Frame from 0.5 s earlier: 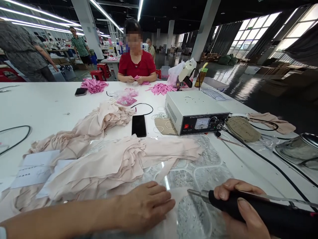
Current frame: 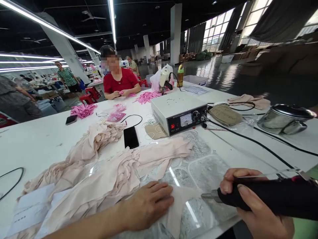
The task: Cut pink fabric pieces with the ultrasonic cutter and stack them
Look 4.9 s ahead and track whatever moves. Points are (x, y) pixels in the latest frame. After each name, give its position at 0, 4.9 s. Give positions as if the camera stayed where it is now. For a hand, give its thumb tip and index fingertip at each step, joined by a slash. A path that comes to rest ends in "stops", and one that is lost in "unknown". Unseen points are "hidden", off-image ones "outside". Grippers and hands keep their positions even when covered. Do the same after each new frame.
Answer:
black handheld ultrasonic cutter: (266, 197) (230, 190)
pale pink fabric piece: (174, 209) (165, 201)
left hand: (168, 213)/(175, 204) (206, 235)/(199, 201)
right hand: (237, 181)/(237, 180) (223, 184)/(224, 181)

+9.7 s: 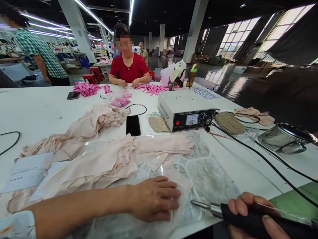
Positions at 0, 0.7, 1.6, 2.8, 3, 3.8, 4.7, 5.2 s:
black handheld ultrasonic cutter: (256, 221) (270, 221) (260, 215) (261, 213) (261, 213) (261, 212) (259, 209) (257, 206)
pale pink fabric piece: (171, 202) (166, 196) (168, 198) stops
left hand: (169, 217)/(176, 206) (170, 206)/(177, 198) (170, 207)/(176, 199) (171, 207)/(176, 199) (171, 207)/(176, 199) (171, 206)/(176, 199) (181, 210)/(187, 190) (181, 209)/(187, 190)
right hand: (266, 218)/(264, 208) (261, 211)/(261, 202) (264, 211)/(265, 203) (262, 207)/(262, 199) (263, 207)/(262, 198) (263, 204)/(264, 198) (261, 201)/(262, 196) (262, 201)/(262, 194)

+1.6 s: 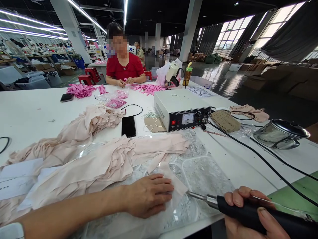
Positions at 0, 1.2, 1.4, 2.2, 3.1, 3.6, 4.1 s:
black handheld ultrasonic cutter: (253, 215) (254, 213) (254, 212) (254, 211) (253, 208) (251, 206) (247, 205)
left hand: (165, 210)/(171, 202) (166, 210)/(171, 201) (166, 210)/(171, 201) (166, 209)/(172, 201) (177, 213)/(183, 192) (176, 211)/(182, 191) (177, 201)/(183, 189)
right hand: (257, 211)/(259, 202) (255, 207)/(256, 198) (256, 206)/(255, 197) (256, 204)/(257, 197) (254, 201)/(256, 195) (255, 200)/(255, 193) (246, 197)/(248, 191)

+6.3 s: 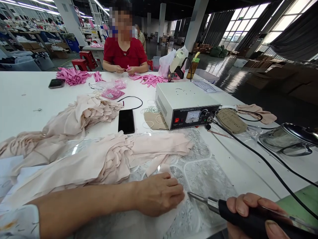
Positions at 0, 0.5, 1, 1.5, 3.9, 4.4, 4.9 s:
black handheld ultrasonic cutter: hidden (256, 221) (259, 225) (263, 228) hidden hidden outside
pale pink fabric piece: (164, 209) (163, 209) (164, 210) (164, 208) (162, 210) (163, 206) (170, 198)
left hand: (180, 204)/(181, 197) (179, 205)/(182, 197) (179, 204)/(181, 198) (179, 204)/(183, 196) (174, 204)/(180, 198) (171, 200)/(178, 191) (169, 197)/(178, 190)

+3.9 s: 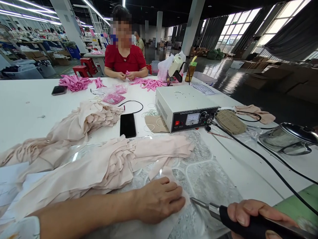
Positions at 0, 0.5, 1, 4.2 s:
pale pink fabric piece: (166, 214) (167, 210) (173, 200) (166, 200)
left hand: (178, 207)/(183, 200) (175, 203)/(182, 194) (173, 200)/(182, 192) (173, 181)/(175, 185)

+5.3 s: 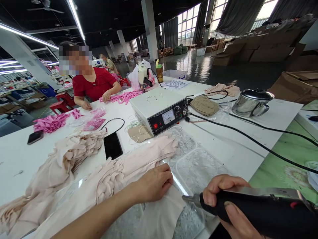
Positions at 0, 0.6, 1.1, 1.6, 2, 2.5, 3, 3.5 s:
black handheld ultrasonic cutter: (253, 209) (249, 206) (242, 202) (234, 199) (242, 199) (244, 199) (239, 195) (234, 191)
left hand: (167, 183)/(168, 188) (168, 184)/(168, 187) (168, 184)/(169, 187) (169, 184)/(171, 186) (168, 187)/(170, 194) (179, 194)/(173, 197) (176, 191)/(173, 196) (177, 194)/(172, 198)
right hand: (225, 196)/(224, 191) (224, 194)/(224, 190) (221, 189)/(221, 185) (215, 188)/(214, 185) (217, 187)/(217, 185) (220, 187)/(220, 183) (220, 186)/(219, 182) (211, 180)/(210, 176)

